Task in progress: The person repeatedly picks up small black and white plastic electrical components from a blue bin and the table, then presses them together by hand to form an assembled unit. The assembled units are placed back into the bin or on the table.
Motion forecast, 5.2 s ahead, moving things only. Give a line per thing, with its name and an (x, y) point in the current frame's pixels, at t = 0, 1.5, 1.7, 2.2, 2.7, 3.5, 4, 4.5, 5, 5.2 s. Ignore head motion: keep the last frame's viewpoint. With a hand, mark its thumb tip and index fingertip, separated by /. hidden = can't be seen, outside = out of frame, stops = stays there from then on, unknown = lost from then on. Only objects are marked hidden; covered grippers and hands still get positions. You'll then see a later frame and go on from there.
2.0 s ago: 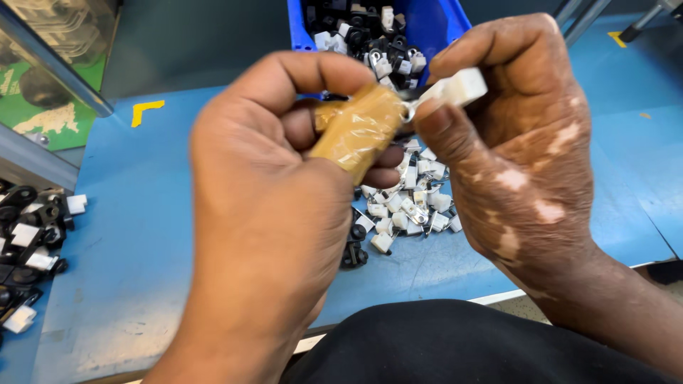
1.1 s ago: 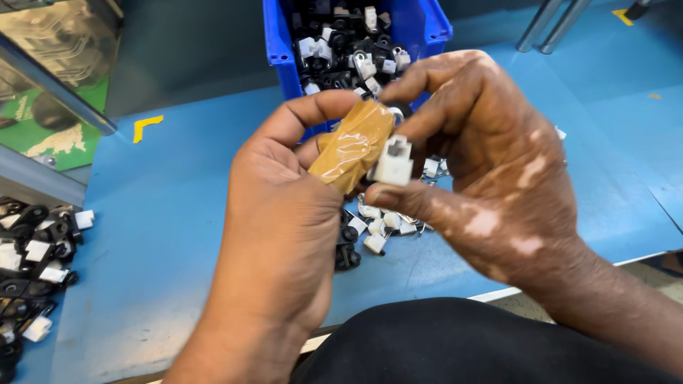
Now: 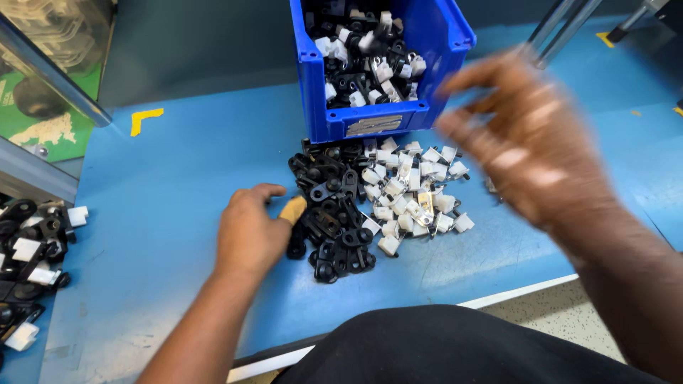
white plastic switch with metal tab: hidden (409, 162) (423, 143) (425, 135) (432, 96) (485, 80) (494, 80) (446, 123) (457, 121) (449, 137)
black oval rubber cover: hidden (332, 184) (364, 175) (399, 161) (410, 124) (445, 94) (440, 78) (424, 140) (449, 96) (457, 97)
left hand: (297, 204)/(279, 188) (323, 212)/(316, 176) (335, 166)/(344, 157) (374, 138)/(399, 140) (388, 112)/(385, 89) (439, 91)/(409, 55) (417, 79)/(404, 44) (434, 99)/(412, 58) (417, 94)/(383, 32) (405, 155)/(366, 115)
right hand: (439, 131)/(443, 100) (411, 184)/(407, 156) (430, 164)/(424, 135) (438, 149)/(435, 111) (428, 129)/(462, 70) (448, 96)/(482, 52) (460, 86)/(466, 64) (431, 172)/(491, 101) (431, 170)/(494, 107) (442, 179)/(485, 117)

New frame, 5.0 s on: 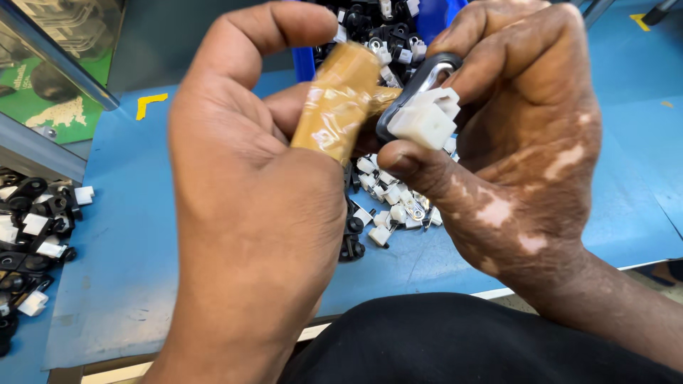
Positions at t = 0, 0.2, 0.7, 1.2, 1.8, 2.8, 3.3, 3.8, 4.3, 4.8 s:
white plastic switch with metal tab: (425, 118) (425, 132) (363, 99) (393, 27) stops
black oval rubber cover: (411, 91) (426, 92) (356, 120) hidden hidden hidden hidden hidden hidden hidden
white plastic switch with metal tab: hidden hidden hidden hidden (392, 196) (382, 170) (386, 115) (414, 118) (450, 103) (535, 67)
black oval rubber cover: hidden hidden (283, 226) (290, 225) (303, 215) (350, 175) (371, 147) (378, 144) (405, 116) (469, 66)
left hand: (371, 89)/(335, 19) (369, 154)/(335, 110) (241, 190)/(248, 181) (279, 218)/(272, 201) (284, 220)/(294, 211) (334, 176)/(360, 180) (353, 147)/(352, 108) (377, 105)/(374, 64) (390, 123)/(380, 89) (411, 118)/(397, 73)
right hand: (388, 173)/(465, 104) (403, 182)/(458, 114) (413, 138)/(414, 88) (401, 240)/(402, 215) (380, 210)/(394, 183) (401, 186)/(395, 153) (392, 146)/(395, 99) (401, 150)/(435, 88) (415, 136)/(461, 80) (478, 81)/(485, 54)

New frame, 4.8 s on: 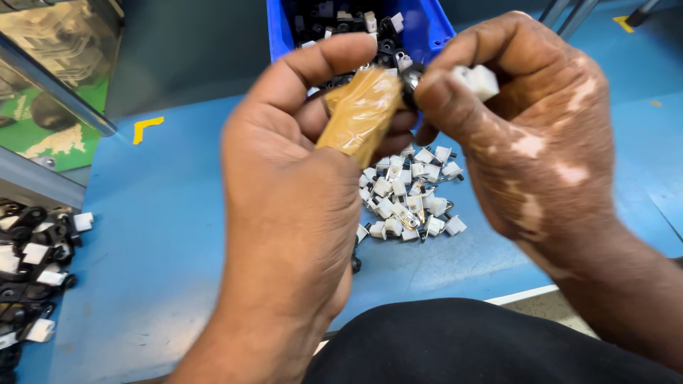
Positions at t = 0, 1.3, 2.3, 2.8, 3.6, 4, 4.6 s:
white plastic switch with metal tab: (475, 83) (454, 201) hidden hidden hidden hidden hidden
black oval rubber cover: (412, 85) (439, 198) hidden hidden hidden hidden hidden
white plastic switch with metal tab: hidden hidden (368, 228) (388, 187) (393, 172) (391, 131) (398, 136)
black oval rubber cover: hidden hidden (314, 223) (372, 201) (364, 173) (377, 150) (375, 161)
left hand: (370, 135)/(355, 92) (391, 175)/(390, 163) (298, 239)/(308, 204) (346, 212)/(360, 178) (339, 183)/(370, 185) (362, 179)/(371, 118) (352, 140)/(360, 121)
right hand: (423, 99)/(432, 72) (443, 220)/(439, 173) (377, 223)/(370, 216) (380, 200)/(370, 168) (408, 185)/(400, 155) (389, 149)/(389, 124) (399, 167)/(415, 120)

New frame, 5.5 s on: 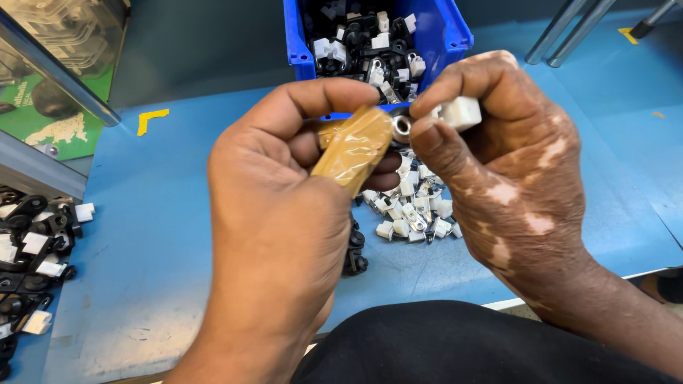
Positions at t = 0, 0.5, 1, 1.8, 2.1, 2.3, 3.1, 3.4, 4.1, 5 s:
white plastic switch with metal tab: (458, 113) (418, 124) (399, 170) hidden hidden hidden hidden hidden hidden hidden
black oval rubber cover: (399, 125) (378, 85) (399, 133) hidden hidden hidden hidden hidden hidden hidden
white plastic switch with metal tab: (385, 230) (385, 230) (385, 230) (385, 230) (383, 231) (386, 196) (383, 182) (377, 171) (402, 151) (426, 138)
black oval rubber cover: hidden hidden hidden hidden (318, 197) (338, 227) (356, 181) (370, 182) (397, 182) (392, 158)
left hand: (396, 105)/(386, 75) (388, 110)/(367, 51) (370, 140)/(364, 104) (334, 206)/(314, 190) (331, 204)/(319, 189) (328, 215)/(332, 197) (333, 197)/(353, 191) (352, 164)/(369, 163) (381, 178)/(378, 131) (371, 149)/(374, 133)
right hand: (420, 127)/(424, 106) (396, 145)/(412, 104) (377, 211)/(426, 139) (397, 206)/(390, 188) (395, 240)/(385, 218) (388, 216)/(396, 192) (394, 192)/(385, 163) (391, 184)/(379, 156) (412, 176)/(412, 132) (426, 165)/(446, 119)

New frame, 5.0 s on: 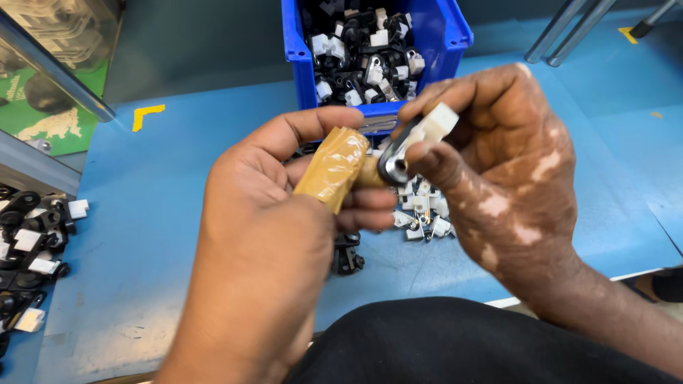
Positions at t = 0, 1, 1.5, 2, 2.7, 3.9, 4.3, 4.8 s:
white plastic switch with metal tab: (433, 126) (449, 114) (426, 156) (409, 246) (378, 63) stops
black oval rubber cover: (394, 153) (449, 72) (483, 97) (408, 251) hidden hidden hidden hidden
white plastic switch with metal tab: (378, 210) (378, 210) (378, 210) (378, 210) (375, 228) (391, 124) (393, 121) (309, 141)
black oval rubber cover: hidden hidden hidden hidden (322, 205) (385, 156) (384, 158) (323, 178)
left hand: (373, 143)/(376, 127) (435, 66)/(424, 17) (444, 133)/(440, 72) (340, 194)/(335, 174) (309, 207)/(319, 184) (369, 165)/(371, 109) (364, 146)/(369, 100) (297, 156)/(306, 128)
right hand: (428, 159)/(449, 114) (462, 152)/(502, 81) (437, 182)/(510, 90) (406, 262)/(395, 214) (379, 233)/(375, 220) (396, 142)/(391, 113) (399, 145)/(398, 99) (317, 160)/(314, 125)

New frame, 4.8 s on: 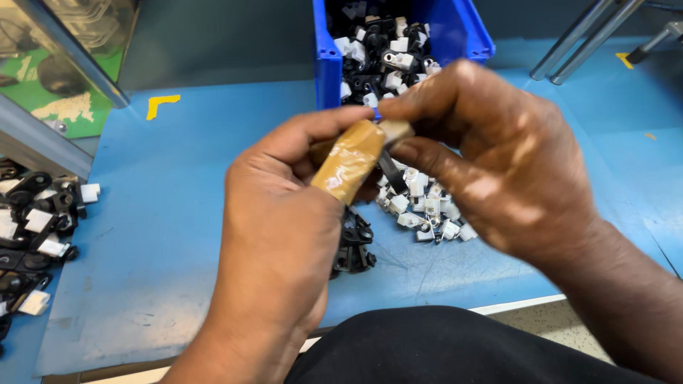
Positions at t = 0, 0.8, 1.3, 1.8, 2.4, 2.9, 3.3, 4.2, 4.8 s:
white plastic switch with metal tab: (395, 131) (145, 123) (210, 138) (610, 170) (642, 184) (509, 265) (479, 263) (490, 252) (532, 150)
black oval rubber cover: (391, 171) (178, 148) (254, 137) (514, 185) (563, 192) (475, 266) (453, 270) (464, 267) (484, 163)
left hand: (366, 147)/(373, 120) (161, 130)/(180, 101) (246, 154)/(255, 125) (482, 177)/(460, 152) (544, 224)/(535, 183) (253, 244)/(229, 220) (240, 251)/(223, 244) (220, 222)/(207, 221) (471, 168)/(471, 151)
right hand: (389, 152)/(389, 117) (178, 147)/(213, 110) (222, 167)/(281, 120) (552, 190)/(576, 153) (580, 196)/(561, 183) (480, 269)/(481, 259) (460, 272)/(460, 261) (466, 267)/(466, 259) (501, 174)/(493, 150)

